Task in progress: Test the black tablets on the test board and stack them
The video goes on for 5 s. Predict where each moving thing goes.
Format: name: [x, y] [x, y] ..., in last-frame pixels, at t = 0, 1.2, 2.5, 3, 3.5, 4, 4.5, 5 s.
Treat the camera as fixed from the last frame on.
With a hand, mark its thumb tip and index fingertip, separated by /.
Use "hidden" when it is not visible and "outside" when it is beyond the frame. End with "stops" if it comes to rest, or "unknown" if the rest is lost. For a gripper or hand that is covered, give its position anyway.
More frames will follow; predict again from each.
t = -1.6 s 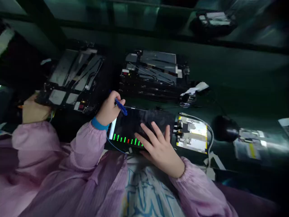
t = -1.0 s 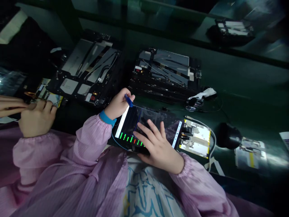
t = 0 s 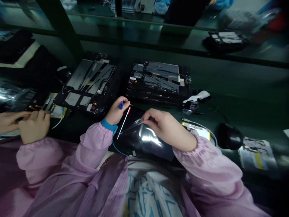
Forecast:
black tablet: [148, 133] [151, 127] [152, 129] [151, 126] [150, 128] stops
blue pen: [121, 105] [119, 100] stops
clear protective film: [147, 136] [157, 146] [159, 145] [154, 152] [151, 129] [150, 128] hidden hidden
left hand: [131, 102]/[128, 104] [128, 100]/[127, 98] [129, 100]/[128, 100] [129, 99]/[127, 98] stops
right hand: [145, 120]/[144, 123] [146, 201]/[134, 172] [197, 158]/[190, 142] [143, 204]/[126, 176] [142, 139]/[140, 122] [175, 138]/[184, 120] [172, 151]/[182, 123] [175, 145]/[185, 121]

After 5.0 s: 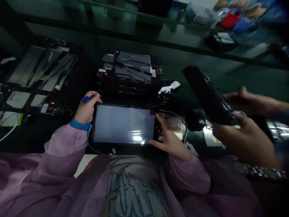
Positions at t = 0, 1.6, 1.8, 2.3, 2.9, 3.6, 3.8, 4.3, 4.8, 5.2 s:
blue pen: [88, 99] [90, 100] [92, 101] [93, 101] [89, 99] [93, 98] [94, 97] [100, 96] [96, 97] [88, 97]
white cable: [184, 121] [184, 121] [184, 121] [184, 121] [169, 111] [177, 120] [194, 122] [197, 121] [195, 121] [191, 122]
left hand: [99, 94]/[98, 97] [99, 97]/[98, 98] [100, 97]/[98, 99] [101, 99]/[100, 100] [100, 95]/[98, 96] [106, 93]/[103, 94] [108, 91]/[104, 94] [113, 90]/[107, 93] [112, 89]/[104, 93] [105, 89]/[100, 94]
right hand: [150, 138]/[157, 113] [130, 72]/[125, 76] [132, 120]/[129, 111] [131, 145]/[128, 138] [167, 114]/[166, 110] [167, 117]/[166, 118] [165, 124]/[163, 124] [165, 123]/[163, 124] [162, 122]/[160, 125] [158, 126]/[156, 125]

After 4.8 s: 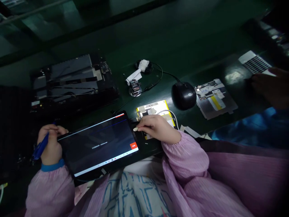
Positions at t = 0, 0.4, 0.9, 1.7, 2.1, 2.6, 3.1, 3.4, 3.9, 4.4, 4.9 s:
black tablet: [98, 145] [99, 147] [100, 148] [100, 149] [100, 159] [99, 159] [99, 158] [99, 155] [100, 158] [99, 156] [99, 154]
blue pen: [42, 145] [37, 148] [40, 147] [44, 144] [38, 148] [39, 148] [39, 149] [39, 148] stops
white cable: [171, 112] [167, 115] [166, 116] [166, 116] [162, 125] [164, 124] [163, 124] [162, 120] [162, 123] [163, 123] hidden
left hand: [57, 126]/[57, 130] [50, 129]/[55, 131] [53, 129]/[57, 131] [55, 129]/[58, 131] [50, 132]/[57, 132] [59, 133]/[55, 132] stops
right hand: [137, 128]/[137, 131] [133, 135]/[132, 133] [133, 134]/[130, 136] [133, 137]/[130, 137] [136, 156]/[128, 152] [136, 156]/[129, 153] [134, 155]/[128, 152] [132, 150]/[129, 147] [134, 154]/[124, 158] [134, 152]/[127, 155] [133, 150]/[129, 152]

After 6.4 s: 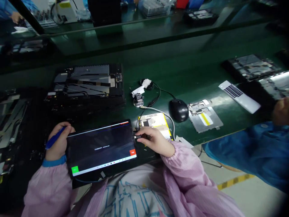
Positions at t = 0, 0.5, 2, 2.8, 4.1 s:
blue pen: [55, 138] [57, 136] [59, 140] [58, 139] [61, 138]
black cable: [142, 112] [148, 109] [135, 121] stops
left hand: [75, 127]/[69, 126] [79, 128]/[72, 124] [73, 132]/[72, 129] stops
right hand: [136, 139]/[135, 136] [138, 137]/[136, 136] [136, 143]/[134, 144] [137, 140]/[138, 140] [135, 142]/[132, 142]

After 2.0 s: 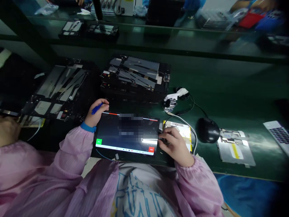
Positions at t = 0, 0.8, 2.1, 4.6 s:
black cable: [168, 119] [168, 117] [167, 118] [179, 110]
right hand: [160, 139]/[158, 139] [161, 136]/[162, 136] [159, 137]/[156, 137] [138, 145]/[148, 122]

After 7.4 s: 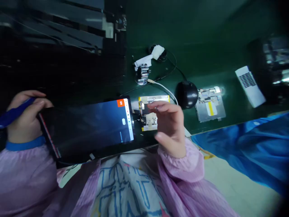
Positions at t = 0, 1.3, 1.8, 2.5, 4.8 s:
black tablet: [88, 130] [89, 130] [89, 129] [90, 132] [77, 141]

